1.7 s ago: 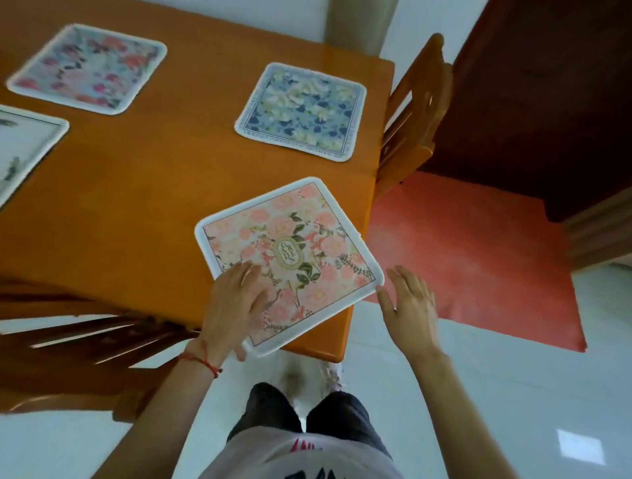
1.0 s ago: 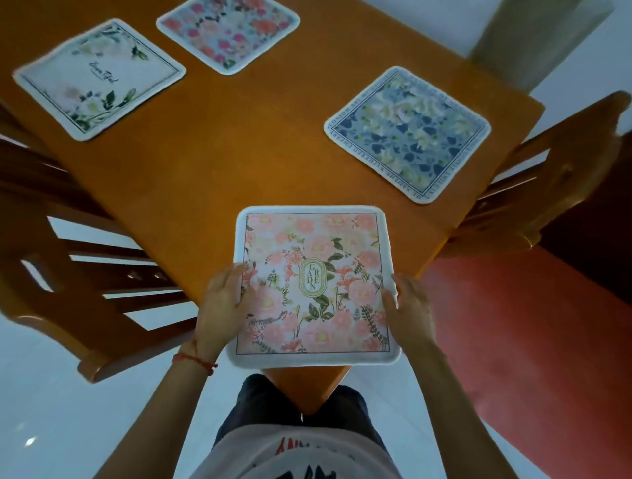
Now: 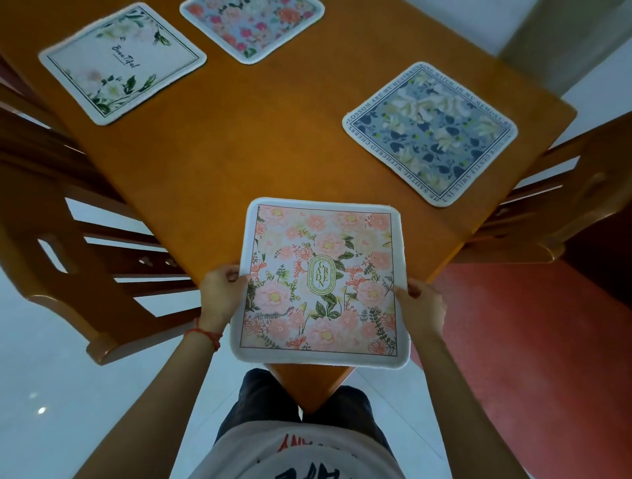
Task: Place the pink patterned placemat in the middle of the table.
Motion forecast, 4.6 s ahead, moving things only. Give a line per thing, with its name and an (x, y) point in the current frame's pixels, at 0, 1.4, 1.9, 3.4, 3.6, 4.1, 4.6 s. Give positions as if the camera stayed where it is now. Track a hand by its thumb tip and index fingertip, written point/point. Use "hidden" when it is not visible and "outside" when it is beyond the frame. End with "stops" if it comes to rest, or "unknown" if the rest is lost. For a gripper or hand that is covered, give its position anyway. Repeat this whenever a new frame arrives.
pink floral placemat: (321, 275) (216, 226) (169, 201) (158, 145) (181, 144) (213, 155) (222, 161)
left hand: (247, 272)/(245, 269) (134, 203)/(138, 197) (74, 177)/(82, 168) (106, 95)/(116, 87) (135, 100)/(144, 93) (172, 116)/(179, 112) (180, 124)/(184, 119)
right hand: (397, 287)/(393, 281) (306, 249)/(311, 246) (268, 220)/(274, 218) (225, 199)/(227, 197) (242, 192)/(241, 190) (261, 198)/(264, 197) (266, 205)/(271, 206)

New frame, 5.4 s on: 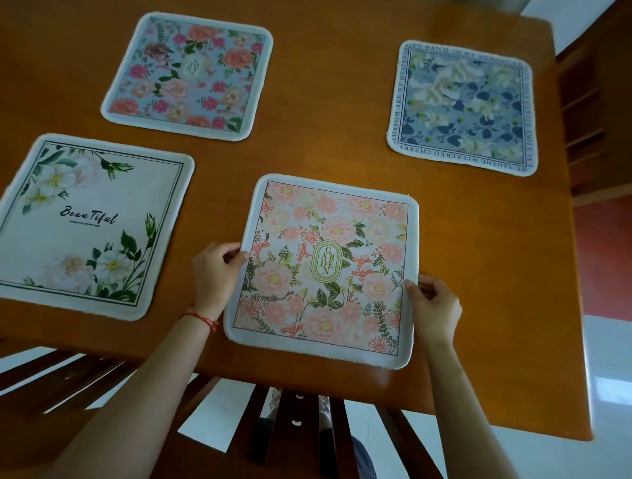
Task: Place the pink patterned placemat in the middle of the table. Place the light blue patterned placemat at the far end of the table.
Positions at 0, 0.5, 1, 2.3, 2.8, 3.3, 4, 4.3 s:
pink floral placemat: (327, 262) (327, 261) (327, 260) (351, 253) stops
left hand: (248, 251)/(240, 243) (248, 251)/(241, 242) (248, 252)/(241, 243) (173, 347)/(156, 311) (44, 364)/(32, 335) outside (23, 179)/(26, 158) (63, 136)/(66, 114)
right hand: (411, 280)/(413, 276) (411, 280)/(413, 276) (411, 279)/(412, 275) (305, 325)/(310, 295) (183, 346)/(203, 308) (134, 317)/(165, 285) (166, 201)/(194, 185) (184, 163)/(205, 151)

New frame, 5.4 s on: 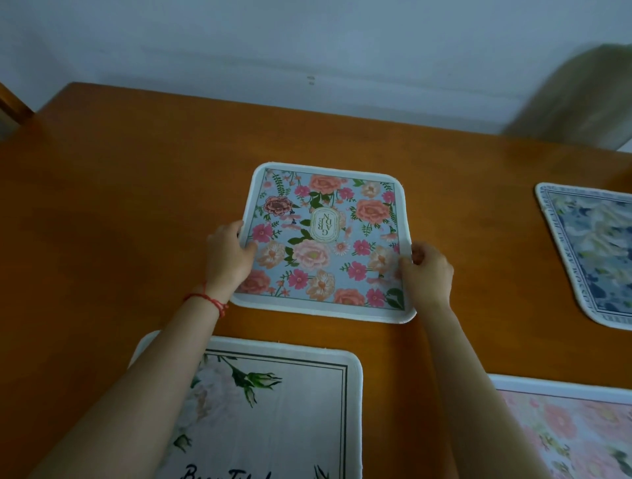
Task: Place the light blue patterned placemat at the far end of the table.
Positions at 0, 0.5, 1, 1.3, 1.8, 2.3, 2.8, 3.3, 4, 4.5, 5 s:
light blue placemat with pink flowers: (325, 224) (329, 228) (329, 249) (335, 258) (360, 345) outside hidden hidden hidden hidden hidden
left hand: (258, 238)/(255, 226) (260, 229)/(259, 227) (252, 241)/(252, 237) (239, 251)/(241, 243) (188, 354)/(194, 331) outside unknown
right hand: (406, 254)/(406, 245) (406, 246)/(409, 246) (414, 268)/(420, 270) (439, 282)/(445, 283) (562, 394)/(563, 388) outside unknown

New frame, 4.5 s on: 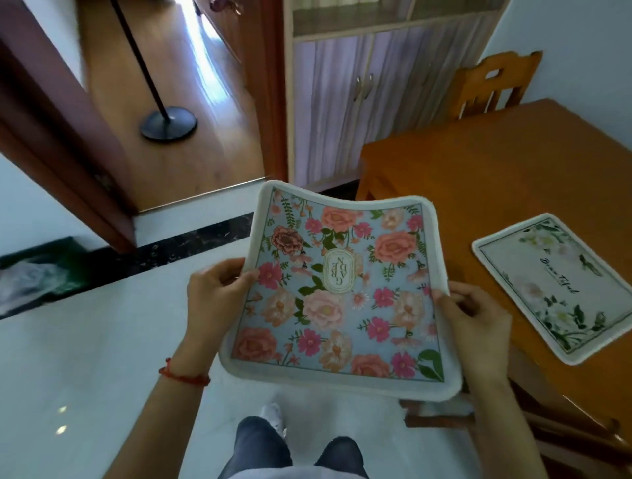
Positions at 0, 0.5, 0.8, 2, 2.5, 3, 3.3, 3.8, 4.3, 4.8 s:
light blue placemat with pink flowers: (339, 271) (230, 210) (228, 164) (292, 48) (354, 41) (404, 28) (423, 19) (463, 19) (498, 19) (533, 25)
left hand: (258, 269)/(258, 256) (157, 223)/(155, 215) (167, 177)/(164, 172) (255, 42)/(256, 37) (322, 35)/(325, 29) (376, 21)/(379, 19) (397, 14)/(401, 7) (437, 12)/(440, 9) (474, 11)/(478, 7) (518, 18)/(522, 13)
right hand: (435, 290)/(436, 288) (311, 211)/(313, 207) (295, 161)/(298, 159) (334, 66)/(334, 63) (387, 60)/(388, 57) (432, 44)/(434, 41) (447, 37)/(449, 34) (486, 36)/(488, 34) (517, 36)/(519, 33) (538, 44)/(542, 37)

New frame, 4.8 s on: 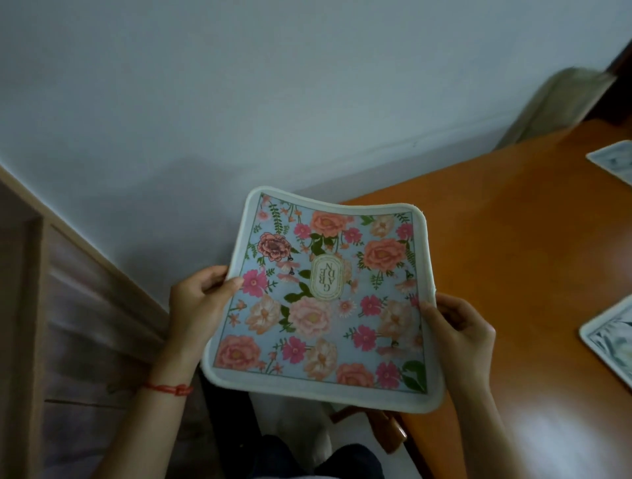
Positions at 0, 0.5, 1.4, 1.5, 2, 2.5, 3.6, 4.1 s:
light blue placemat with pink flowers: (327, 277) (401, 254) (425, 256) (426, 259) (425, 272) stops
left hand: (242, 275)/(243, 270) (330, 233)/(332, 227) (384, 223)/(386, 220) (387, 226)/(388, 224) (383, 238)/(383, 235) (381, 240)/(382, 229) (402, 233)/(409, 222) (415, 234)/(423, 224)
right hand: (421, 302)/(425, 298) (481, 302)/(488, 295) (465, 312)/(472, 312) (465, 313)/(472, 315) (462, 325)/(465, 329) (456, 324)/(478, 333) (466, 327)/(492, 335) (435, 333)/(459, 350)

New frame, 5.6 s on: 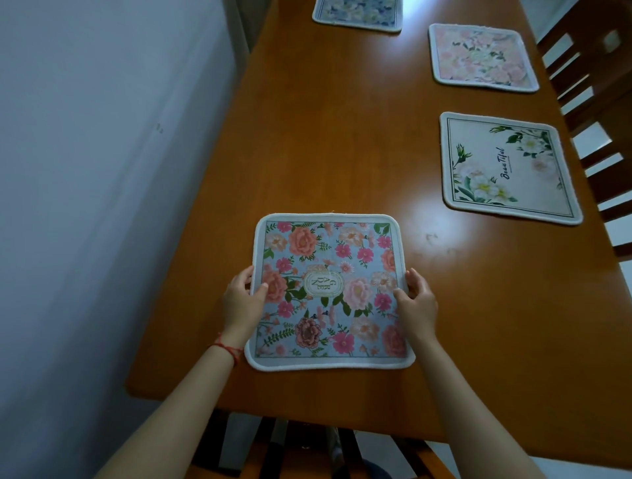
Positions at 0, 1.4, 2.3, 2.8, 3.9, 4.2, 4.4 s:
light blue placemat with pink flowers: (323, 283) (325, 287) (330, 299) (327, 292) stops
left hand: (266, 281)/(254, 266) (291, 238)/(286, 221) (260, 288)/(253, 272) (252, 297)/(243, 280) (249, 301)/(241, 282) stops
right hand: (392, 287)/(408, 269) (407, 329)/(426, 314) (409, 305)/(413, 291) (397, 295)/(404, 277) (396, 296)/(401, 277) stops

